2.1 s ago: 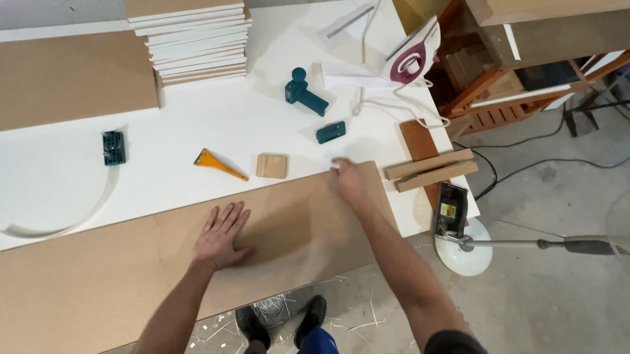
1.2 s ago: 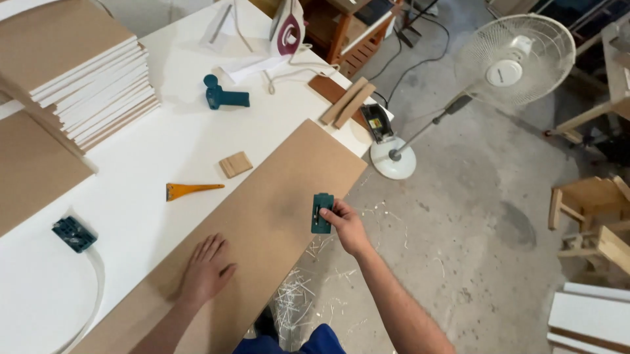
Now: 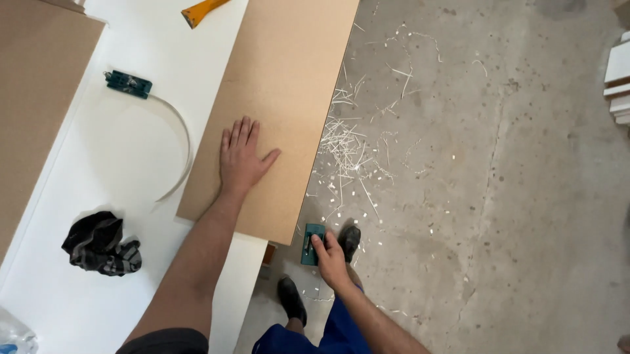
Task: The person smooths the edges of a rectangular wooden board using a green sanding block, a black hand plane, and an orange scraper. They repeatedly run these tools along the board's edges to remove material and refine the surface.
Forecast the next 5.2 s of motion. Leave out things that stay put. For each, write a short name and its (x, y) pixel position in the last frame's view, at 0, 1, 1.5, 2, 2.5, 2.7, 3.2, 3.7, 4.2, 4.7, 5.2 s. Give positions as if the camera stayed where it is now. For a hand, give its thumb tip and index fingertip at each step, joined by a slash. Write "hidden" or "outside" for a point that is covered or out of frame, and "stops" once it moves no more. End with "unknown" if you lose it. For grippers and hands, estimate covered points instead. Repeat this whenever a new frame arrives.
small green edge trimming block: (313, 244) (298, 232) (318, 162) (336, 87) (338, 87) (337, 91) (362, 3) outside outside (418, 92) (353, 169)
left hand: (279, 150)/(257, 122) (278, 149)/(256, 121) (278, 149)/(256, 120) (274, 155)/(255, 122) (288, 40)/(284, 30) outside outside outside outside (304, 58)/(291, 33) (282, 158)/(260, 131)
right hand: (312, 236)/(314, 244) (301, 224)/(301, 232) (318, 152)/(317, 162) (335, 77)/(336, 90) (336, 79)/(338, 93) (339, 84)/(341, 96) outside/(362, 8) outside outside (420, 85)/(416, 94) (351, 157)/(352, 166)

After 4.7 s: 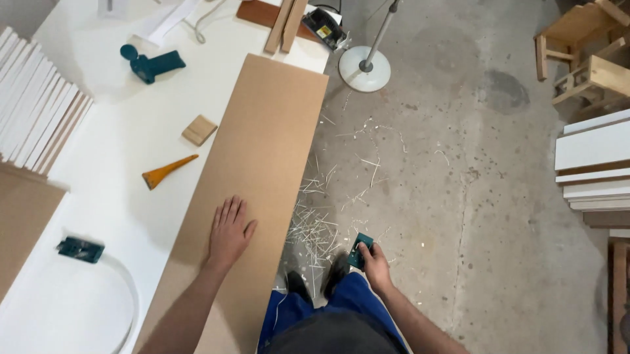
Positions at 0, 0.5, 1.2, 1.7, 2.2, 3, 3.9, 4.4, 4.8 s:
small green edge trimming block: (360, 251) (299, 329) outside outside (269, 324) (283, 266) (321, 124) (356, 72) (371, 129)
left hand: (255, 223)/(243, 200) (228, 324)/(208, 295) (226, 327)/(205, 300) (225, 327)/(206, 300) (227, 330)/(207, 302) (228, 278)/(215, 262) (275, 152)/(259, 134) (274, 154)/(258, 138) (274, 159)/(258, 142)
right hand: (362, 244)/(360, 249) (297, 317)/(300, 321) outside outside (265, 316)/(271, 321) (278, 259)/(285, 267) (322, 117)/(323, 126) (357, 69)/(358, 75) (371, 127)/(372, 127)

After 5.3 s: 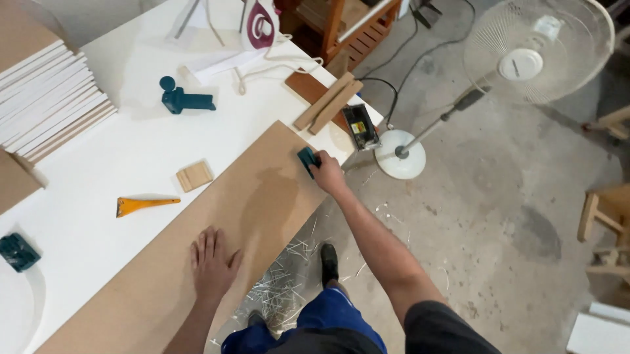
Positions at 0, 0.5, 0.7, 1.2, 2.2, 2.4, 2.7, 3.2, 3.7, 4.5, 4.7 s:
small green edge trimming block: (309, 161) (268, 101) (269, 101) (269, 101) (269, 101) hidden hidden hidden hidden hidden hidden
black hand sander with yellow label: (360, 127) (360, 127) (360, 127) (380, 129) (293, 347) outside outside outside outside outside outside
left hand: (239, 251)/(219, 231) (243, 253)/(213, 232) (237, 255)/(209, 231) (237, 246)/(210, 227) outside/(114, 350) outside/(124, 338) outside/(120, 344) outside/(115, 344) outside/(120, 349) stops
right hand: (311, 166)/(315, 157) (272, 103)/(271, 95) (317, 104)/(316, 93) (388, 116)/(384, 119) (298, 347)/(302, 351) outside outside outside outside outside outside

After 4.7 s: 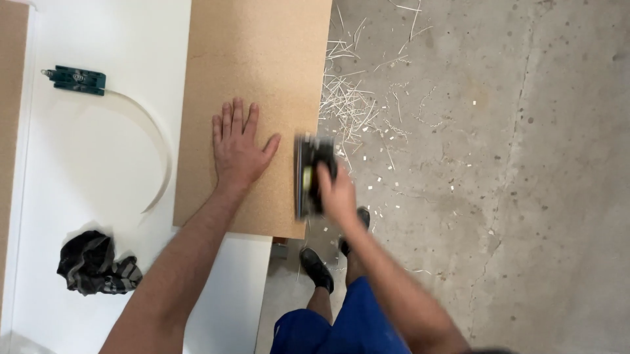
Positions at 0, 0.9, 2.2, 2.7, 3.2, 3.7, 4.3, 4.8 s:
black hand sander with yellow label: (315, 177) (329, 37) outside (334, 14) (330, 53) (333, 27) (358, 24) outside
left hand: (278, 137)/(255, 105) (278, 148)/(262, 110) outside outside outside outside outside outside
right hand: (316, 165)/(321, 174) (334, 19)/(337, 28) outside outside/(344, 10) (334, 35)/(340, 52) (336, 9)/(342, 28) (363, 5)/(364, 23) outside

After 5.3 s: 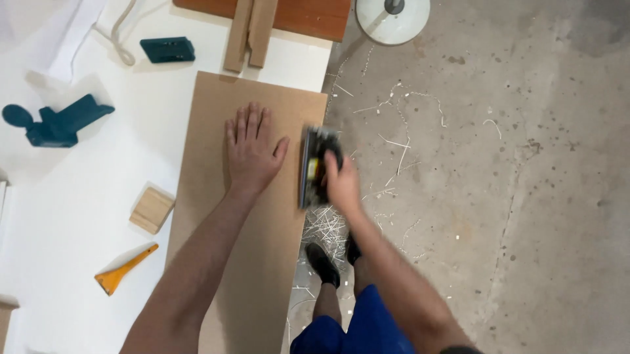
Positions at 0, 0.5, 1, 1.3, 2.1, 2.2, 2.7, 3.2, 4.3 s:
black hand sander with yellow label: (319, 167) (311, 209) (327, 126) (323, 143) (339, 241) (355, 211) (206, 72) (211, 125) (211, 125)
orange scraper: (123, 269) (123, 269) (123, 269) (123, 269) (123, 269) (123, 269) (123, 269) (123, 269) (328, 76)
left hand: (285, 139)/(266, 110) (283, 142)/(265, 111) (285, 143)/(267, 113) (285, 143)/(267, 112) (284, 137)/(269, 109) (275, 140)/(261, 118) (277, 265)/(262, 260) (282, 276)/(272, 271) (309, 258)/(273, 240)
right hand: (325, 153)/(329, 167) (316, 196)/(320, 211) (330, 109)/(335, 122) (329, 127)/(332, 139) (339, 235)/(351, 233) (353, 204)/(365, 195) (201, 73)/(192, 61) (164, 240)/(157, 229) (342, 71)/(312, 75)

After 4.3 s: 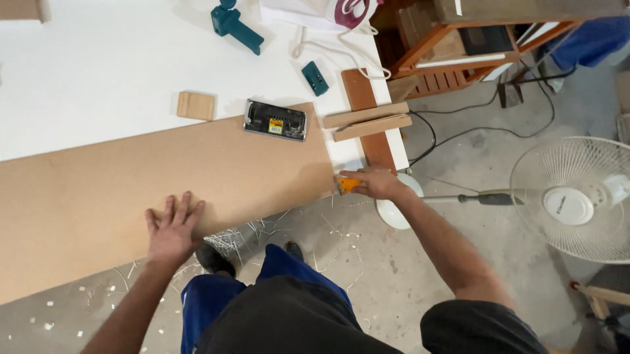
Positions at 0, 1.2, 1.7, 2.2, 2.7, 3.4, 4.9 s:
orange scraper: (348, 184) (339, 186) (318, 194) (283, 207) (252, 218) (239, 219) (136, 251)
left hand: (201, 243)/(204, 205) (213, 219)/(196, 196) (210, 218)/(198, 196) (198, 214)/(203, 198) (167, 215)/(165, 198) (129, 232)/(113, 200) (18, 252)/outside
right hand: (353, 190)/(342, 174) (338, 191)/(324, 177) (317, 200)/(306, 184) (284, 214)/(276, 194) (255, 224)/(248, 202) (246, 225)/(232, 210) (148, 260)/(136, 240)

